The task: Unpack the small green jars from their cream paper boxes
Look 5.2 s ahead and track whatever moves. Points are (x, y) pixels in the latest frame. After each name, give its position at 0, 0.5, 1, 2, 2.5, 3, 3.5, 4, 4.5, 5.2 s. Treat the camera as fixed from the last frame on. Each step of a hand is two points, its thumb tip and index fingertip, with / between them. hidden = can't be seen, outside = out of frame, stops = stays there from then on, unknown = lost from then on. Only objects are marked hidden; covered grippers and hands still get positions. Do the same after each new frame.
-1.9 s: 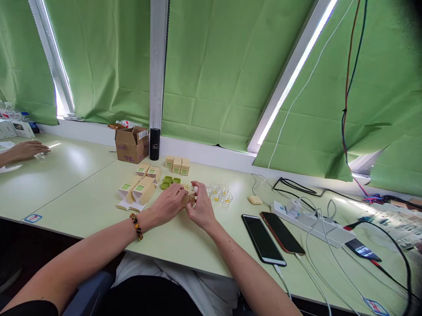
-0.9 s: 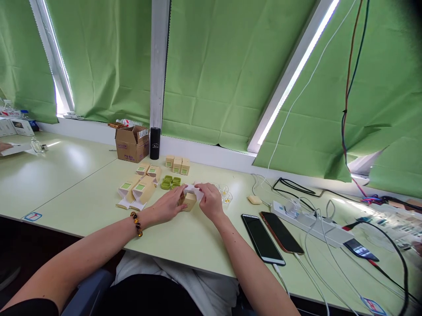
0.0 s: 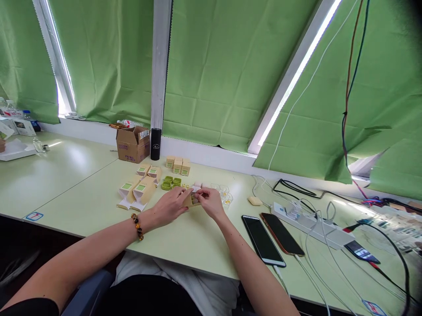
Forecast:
cream paper box: (192, 198) (189, 198) (189, 193) (180, 177) (187, 183) (191, 186) (193, 181) (193, 181) stops
left hand: (187, 207)/(195, 190) (181, 201)/(194, 192) (183, 197)/(193, 186) (173, 177)/(178, 176) (179, 183)/(184, 180) (182, 186)/(187, 181) (187, 191)/(187, 181) (186, 193)/(187, 181) (185, 193)/(186, 182) (184, 199)/(188, 182)
right hand: (196, 194)/(195, 198) (192, 197)/(191, 199) (194, 188)/(195, 192) (198, 198)/(195, 198) (193, 191)/(190, 186) (195, 189)/(193, 185) stops

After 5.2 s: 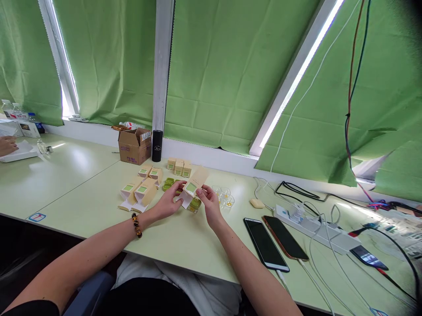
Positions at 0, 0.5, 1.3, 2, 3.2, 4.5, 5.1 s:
cream paper box: (194, 186) (194, 185) (193, 184) (193, 186) (181, 176) (218, 156) (218, 176)
left hand: (186, 201)/(190, 184) (184, 193)/(189, 190) (187, 193)/(190, 189) (189, 195)/(188, 196) (180, 186)/(175, 187) (183, 186)/(184, 182) (188, 191)/(187, 190)
right hand: (197, 189)/(197, 185) (196, 188)/(195, 186) (198, 187)/(196, 186) (197, 189)/(196, 188) (199, 193)/(208, 182) (226, 166)/(223, 165) (228, 184)/(223, 183)

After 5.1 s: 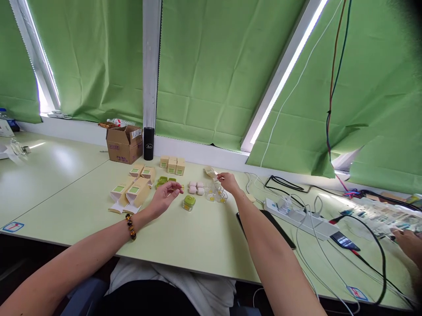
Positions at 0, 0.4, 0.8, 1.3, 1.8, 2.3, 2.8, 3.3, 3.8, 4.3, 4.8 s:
green jar lid: (189, 200) (189, 200) (189, 200) (189, 200) (189, 200) (191, 193) (189, 189) (188, 187) (189, 191) (191, 190) (186, 188)
clear outer jar base: (188, 206) (188, 206) (188, 206) (188, 206) (188, 207) (188, 197) (187, 194) stops
left hand: (182, 190)/(181, 189) (182, 190)/(181, 190) (182, 190)/(181, 190) (180, 197)/(183, 190) (180, 198)/(188, 187) (187, 199)/(189, 187) (187, 196)/(186, 183) (187, 196)/(184, 183) (188, 198)/(184, 187) (187, 198)/(187, 185) (185, 196)/(184, 183)
right hand: (221, 181)/(217, 180) (222, 183)/(217, 180) (225, 184)/(219, 180) (210, 174)/(207, 168) (186, 211)/(189, 195) (187, 200)/(190, 189) (192, 198)/(192, 185) (190, 199)/(190, 182) (186, 198)/(187, 184) (196, 197)/(197, 185) (194, 193)/(192, 188)

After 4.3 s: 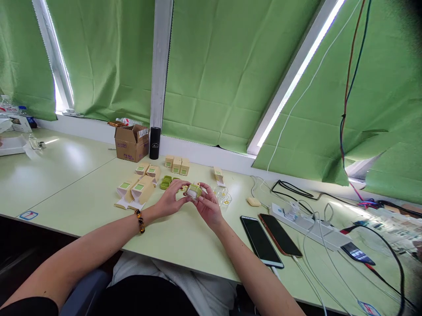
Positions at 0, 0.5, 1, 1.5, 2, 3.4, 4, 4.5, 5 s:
green jar lid: (195, 189) (190, 186) (189, 190) (188, 192) (185, 190) (179, 184) stops
clear outer jar base: (193, 194) (190, 192) (187, 194) (190, 197) (193, 194) (204, 183) (215, 194) (218, 199) (227, 208)
left hand: (190, 197)/(191, 184) (188, 195)/(188, 182) (191, 201)/(191, 182) (186, 188)/(187, 189) (184, 183)/(183, 187) (180, 178)/(177, 183) stops
right hand: (200, 196)/(201, 184) (197, 193)/(195, 187) (195, 197)/(194, 185) (196, 194)/(193, 189) (189, 199)/(189, 189) (211, 184)/(206, 189) (214, 193)/(211, 193) (223, 200)/(219, 200) (237, 212)/(231, 209)

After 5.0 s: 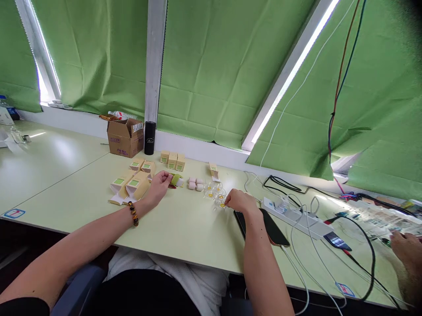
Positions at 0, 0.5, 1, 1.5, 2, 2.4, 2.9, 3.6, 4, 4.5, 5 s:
green jar lid: (175, 179) (175, 180) (178, 185) (188, 185) (189, 185) (190, 185) (180, 177) hidden hidden hidden (188, 188)
white inner jar cup: (181, 182) (181, 181) (184, 185) (191, 182) (185, 185) (184, 185) (185, 186) (187, 188) (186, 189) (187, 189) (183, 185)
left hand: (176, 174)/(172, 178) (176, 175)/(173, 178) (183, 183)/(179, 183) (182, 187)/(183, 181) (183, 191)/(190, 179) (183, 188)/(188, 180) (178, 179)/(183, 177) (184, 193)/(192, 185) (185, 193)/(192, 186) (183, 192)/(191, 186) (181, 188)/(187, 181)
right hand: (231, 206)/(226, 204) (216, 185)/(212, 184) (181, 192)/(186, 180) (187, 189)/(192, 178) (190, 189)/(191, 181) (189, 191)/(189, 180) (189, 191)/(194, 178) (188, 188)/(186, 181) (189, 189)/(185, 181) (189, 187)/(183, 181) (183, 193)/(185, 181)

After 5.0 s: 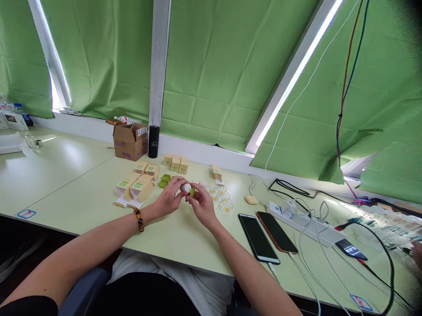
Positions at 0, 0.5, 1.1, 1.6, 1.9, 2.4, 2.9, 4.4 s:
green jar lid: (191, 191) (187, 194) (187, 194) (208, 182) (216, 178) (218, 178) (214, 179) (189, 186)
white inner jar cup: (186, 188) (178, 176) (176, 176) (183, 180) (194, 188) hidden hidden hidden
left hand: (185, 191)/(190, 184) (176, 175)/(178, 172) (174, 176)/(177, 173) (187, 182)/(183, 171) (195, 191)/(196, 185) (206, 199)/(204, 196) (206, 201)/(206, 194) (186, 189)/(184, 189)
right hand: (187, 196)/(188, 184) (186, 200)/(187, 188) (188, 201)/(187, 189) (204, 186)/(210, 177) (212, 183)/(219, 174) (214, 183)/(222, 174) (211, 184)/(217, 175) (191, 197)/(195, 182)

